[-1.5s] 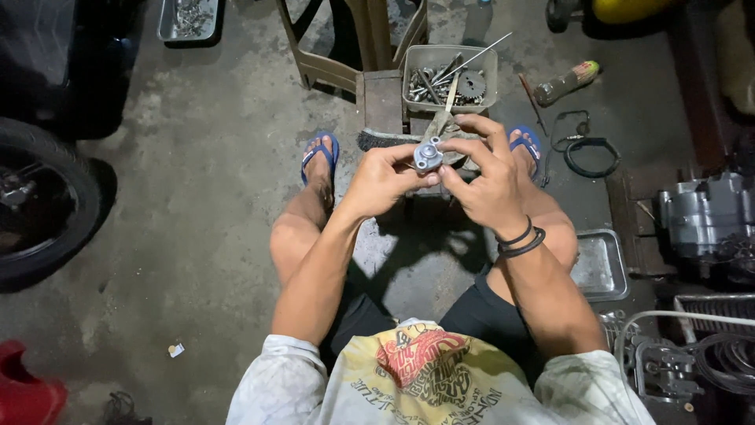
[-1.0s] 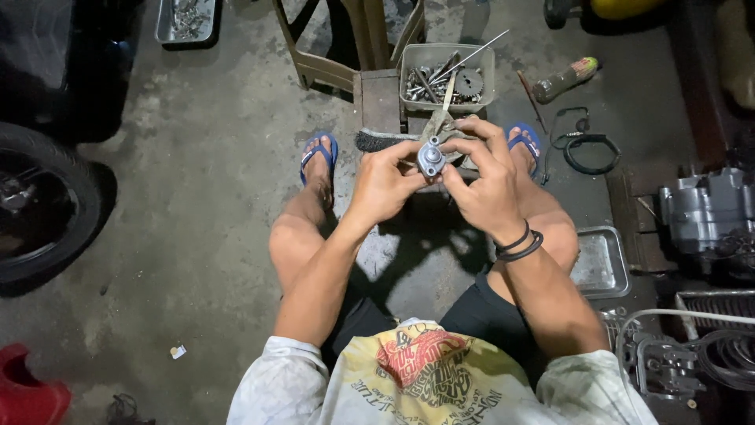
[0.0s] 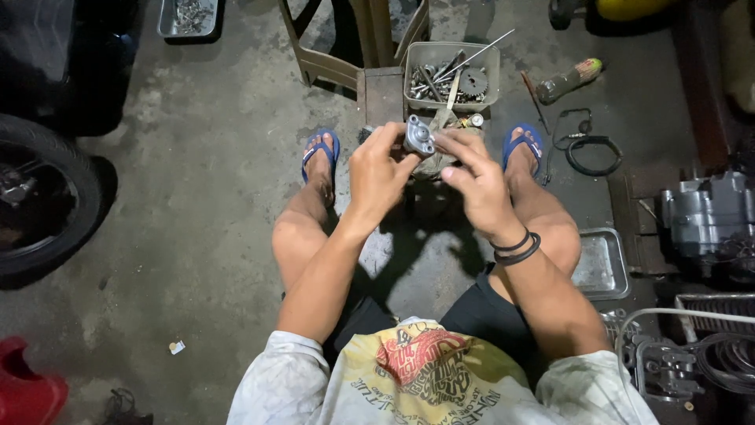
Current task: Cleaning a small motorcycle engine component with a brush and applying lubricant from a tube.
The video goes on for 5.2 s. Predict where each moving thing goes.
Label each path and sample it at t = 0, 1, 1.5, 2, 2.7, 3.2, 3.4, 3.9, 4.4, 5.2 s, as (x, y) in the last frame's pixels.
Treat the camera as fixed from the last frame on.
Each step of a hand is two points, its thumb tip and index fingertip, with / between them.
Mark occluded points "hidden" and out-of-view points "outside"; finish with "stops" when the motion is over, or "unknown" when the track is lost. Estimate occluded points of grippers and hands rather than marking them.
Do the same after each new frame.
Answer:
small silver flanged engine part: (419, 136) (430, 150) stops
left hand: (417, 154)/(409, 135) (436, 172)/(437, 152) (435, 172)/(435, 154) (436, 172)/(436, 153) (436, 172)/(439, 153) stops
right hand: (442, 170)/(435, 138) (445, 173)/(444, 143) (444, 175)/(444, 143) (439, 174)/(447, 138) (440, 174)/(448, 145) (439, 187)/(447, 146) (439, 187)/(446, 145) (445, 176)/(454, 138) (440, 185)/(442, 155) (439, 188)/(448, 146)

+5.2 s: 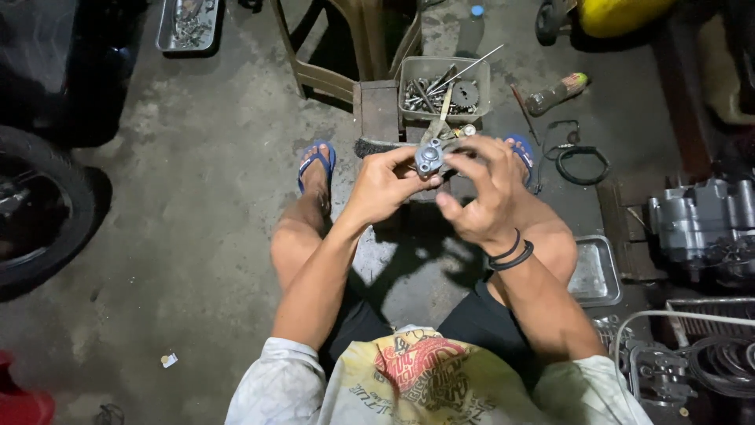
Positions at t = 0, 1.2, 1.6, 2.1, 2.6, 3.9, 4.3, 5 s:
small silver flanged engine part: (428, 158) (429, 157) (429, 157) (427, 158) (431, 165) (429, 149) (421, 140) (425, 146)
left hand: (437, 183)/(433, 157) (439, 182)/(436, 153) (439, 182)/(436, 155) (440, 182)/(437, 153) (437, 188)/(438, 163) (435, 169)/(430, 142) (428, 161)/(419, 137) (438, 166)/(427, 145)
right hand: (436, 195)/(444, 154) (439, 189)/(444, 149) (440, 194)/(449, 146) (431, 201)/(447, 151) (442, 200)/(445, 158) (421, 189)/(439, 140) (422, 191)/(433, 147) (432, 182)/(438, 144)

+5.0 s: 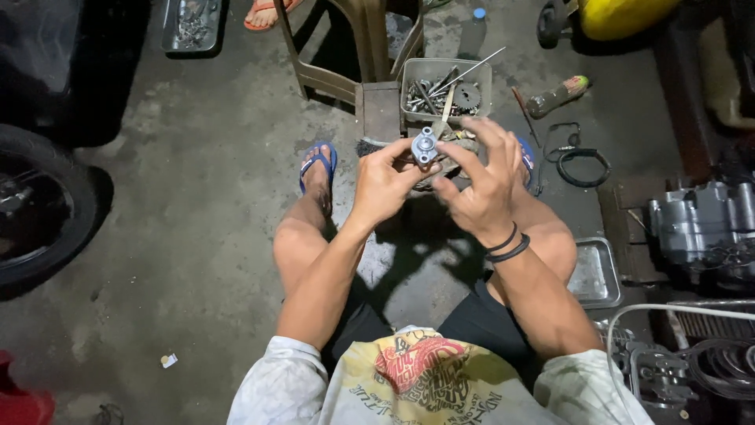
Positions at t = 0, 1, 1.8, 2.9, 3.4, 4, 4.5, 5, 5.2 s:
left hand: (438, 167)/(427, 146) (443, 170)/(433, 145) (432, 163)/(424, 138) (445, 178)/(442, 150) (442, 173)/(438, 150) (434, 172)/(430, 146) stops

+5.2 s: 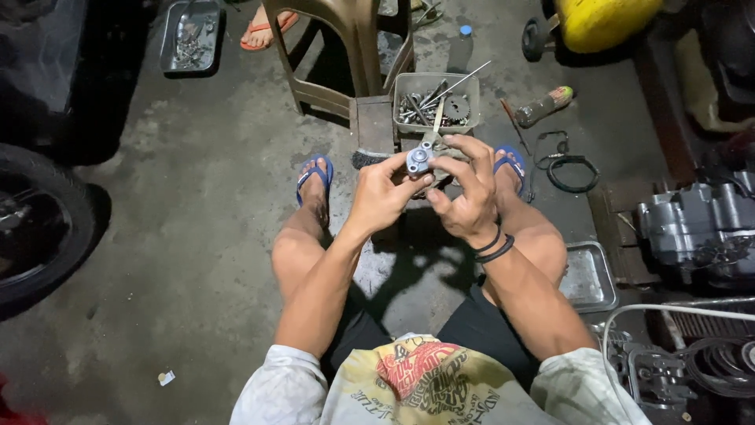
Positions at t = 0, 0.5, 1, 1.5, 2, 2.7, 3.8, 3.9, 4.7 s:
left hand: (428, 180)/(422, 160) (431, 179)/(427, 158) (433, 183)/(432, 165) (432, 177)/(423, 151) (423, 160)/(412, 138) (421, 166)/(413, 142) (428, 165)/(417, 143) (430, 171)/(421, 147) (425, 167)/(417, 150)
right hand: (429, 190)/(431, 159) (426, 191)/(432, 157) (435, 182)/(438, 155) (430, 181)/(433, 150) (413, 195)/(425, 145) (421, 188)/(429, 146) (413, 193)/(429, 144) (413, 195)/(429, 145) (412, 189)/(420, 149)

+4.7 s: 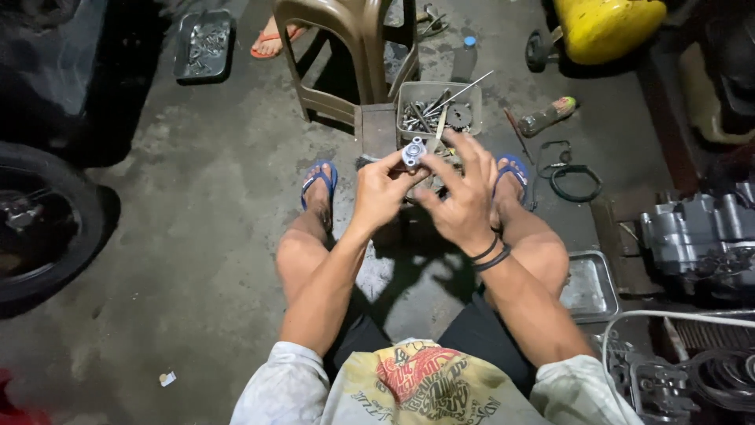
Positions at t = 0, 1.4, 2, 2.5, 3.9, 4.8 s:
small silver flanged engine part: (414, 153) (413, 155) (414, 152) (425, 154) (432, 150) (440, 164)
left hand: (426, 173)/(418, 156) (425, 173)/(415, 149) (423, 172)/(415, 147) (430, 172)/(424, 146) (442, 165)/(437, 142) (456, 179)/(452, 154)
right hand: (413, 193)/(421, 155) (426, 181)/(426, 154) (425, 184)/(424, 155) (440, 181)/(436, 158) (431, 184)/(441, 152) (448, 198)/(453, 164)

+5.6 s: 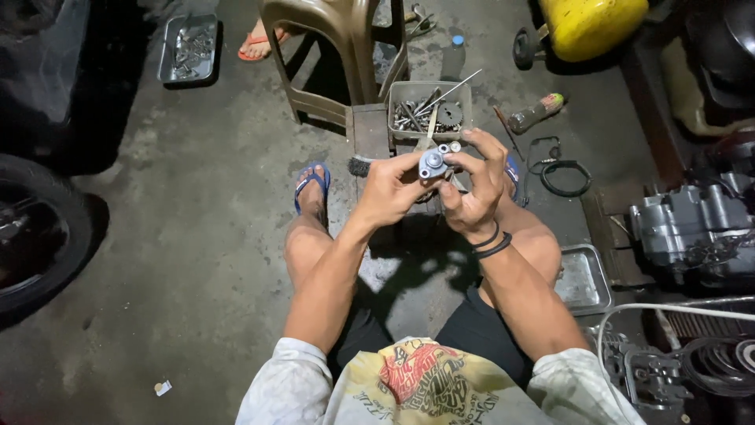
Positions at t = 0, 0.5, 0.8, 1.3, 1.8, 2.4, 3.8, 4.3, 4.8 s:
small silver flanged engine part: (433, 163) (436, 160) (436, 161) (438, 154) (437, 151) (431, 146) stops
left hand: (442, 178)/(440, 153) (445, 177)/(444, 148) (445, 176)/(444, 151) (446, 175)/(443, 152) (445, 168)/(441, 149) stops
right hand: (442, 184)/(447, 156) (445, 190)/(457, 154) (440, 192)/(450, 162) (436, 194)/(445, 160) (436, 191)/(443, 160) (423, 204)/(431, 157) (438, 189)/(441, 146) (439, 192)/(440, 147) (444, 187)/(447, 144)

